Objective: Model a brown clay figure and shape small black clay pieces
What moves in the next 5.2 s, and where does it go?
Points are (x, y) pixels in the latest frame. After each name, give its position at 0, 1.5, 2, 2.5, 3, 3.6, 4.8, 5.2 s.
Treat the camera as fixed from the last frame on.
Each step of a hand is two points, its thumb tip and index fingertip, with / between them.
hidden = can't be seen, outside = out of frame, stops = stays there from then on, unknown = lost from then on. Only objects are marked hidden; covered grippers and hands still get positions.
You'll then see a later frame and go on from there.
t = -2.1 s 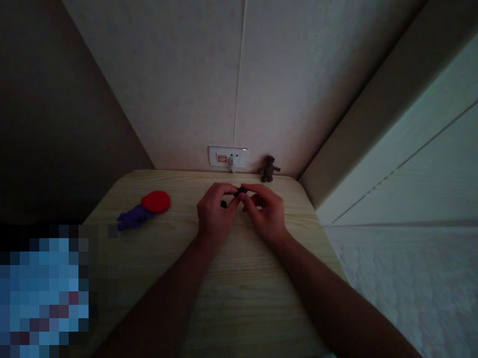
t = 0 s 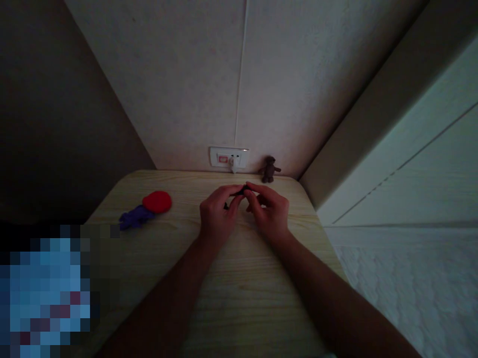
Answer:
left hand: (242, 195)/(243, 189) (238, 190)/(243, 183) (228, 184)/(235, 188) (238, 189)/(238, 189) (229, 184)/(236, 192) (233, 187)/(242, 194) (240, 190)/(244, 187) (239, 188)/(239, 196)
right hand: (245, 193)/(244, 185) (244, 192)/(242, 183) (233, 205)/(240, 202) (242, 192)/(241, 190) (239, 195)/(239, 188) (239, 198)/(238, 191) (252, 186)/(240, 185) (243, 196)/(240, 186)

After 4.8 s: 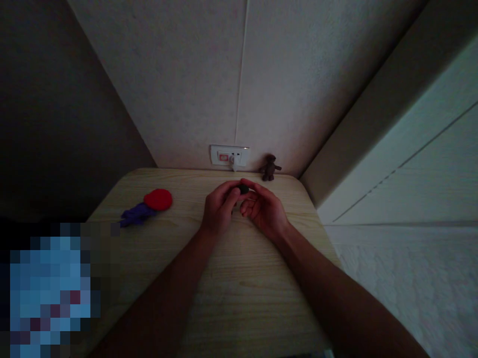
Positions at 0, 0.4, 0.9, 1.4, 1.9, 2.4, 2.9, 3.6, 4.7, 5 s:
left hand: (241, 188)/(245, 185) (240, 185)/(240, 193) (244, 188)/(241, 187) stops
right hand: (253, 183)/(241, 182) (244, 194)/(241, 183) (246, 190)/(246, 187) (247, 188)/(247, 187) (243, 192)/(243, 187) stops

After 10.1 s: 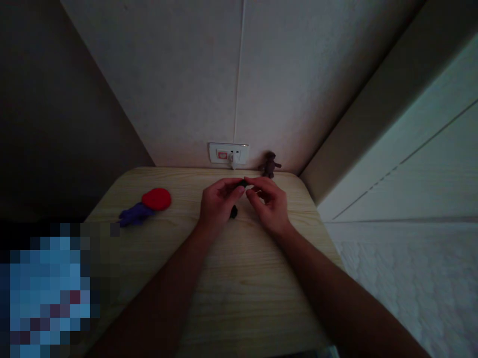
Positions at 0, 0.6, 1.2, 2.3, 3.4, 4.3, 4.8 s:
left hand: (247, 187)/(243, 180) (244, 184)/(242, 180) (239, 180)/(246, 187) (244, 182)/(242, 190) (244, 184)/(246, 187) (240, 182)/(240, 191) (244, 184)/(243, 189)
right hand: (246, 190)/(243, 179) (245, 191)/(239, 183) (243, 189)/(244, 192) (244, 185)/(245, 193) (244, 191)/(241, 179) (243, 192)/(237, 181) (245, 192)/(238, 182)

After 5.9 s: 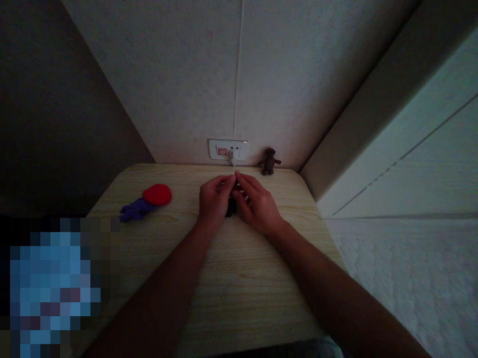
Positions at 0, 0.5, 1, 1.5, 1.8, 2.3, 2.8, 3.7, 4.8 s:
left hand: (238, 175)/(238, 181) (243, 179)/(237, 183) (238, 175)/(231, 184) (240, 176)/(233, 183) (244, 179)/(236, 187) (244, 179)/(236, 186) (244, 180)/(236, 181) (242, 180)/(236, 182) (247, 187)/(239, 179)
right hand: (236, 193)/(230, 172) (243, 186)/(239, 182) (240, 190)/(236, 175) (240, 187)/(237, 175) (240, 187)/(237, 182) (241, 186)/(240, 178) (244, 185)/(244, 175) (240, 186)/(237, 179) (243, 184)/(239, 178)

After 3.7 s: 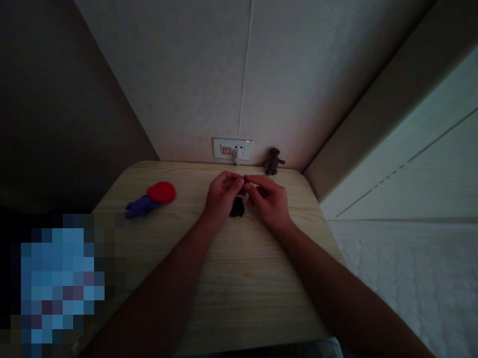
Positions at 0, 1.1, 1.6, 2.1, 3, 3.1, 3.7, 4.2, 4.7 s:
small black clay piece: (246, 181) (244, 181) (243, 184) (245, 183) (246, 181) (246, 181) (246, 180) (248, 182) (245, 194)
left hand: (247, 180)/(240, 181) (251, 187)/(243, 178) (254, 189)/(241, 179) (253, 189)/(244, 178) (247, 185)/(245, 175) (248, 185)/(246, 175) (245, 179)/(241, 173) (229, 174)/(228, 171) (223, 176)/(225, 175)
right hand: (244, 185)/(242, 179) (247, 183)/(244, 177) (247, 186)/(243, 184) (250, 181)/(249, 180) (247, 184)/(248, 177) (248, 183)/(248, 176) (252, 181)/(253, 176) (252, 186)/(253, 178) (253, 195)/(246, 184)

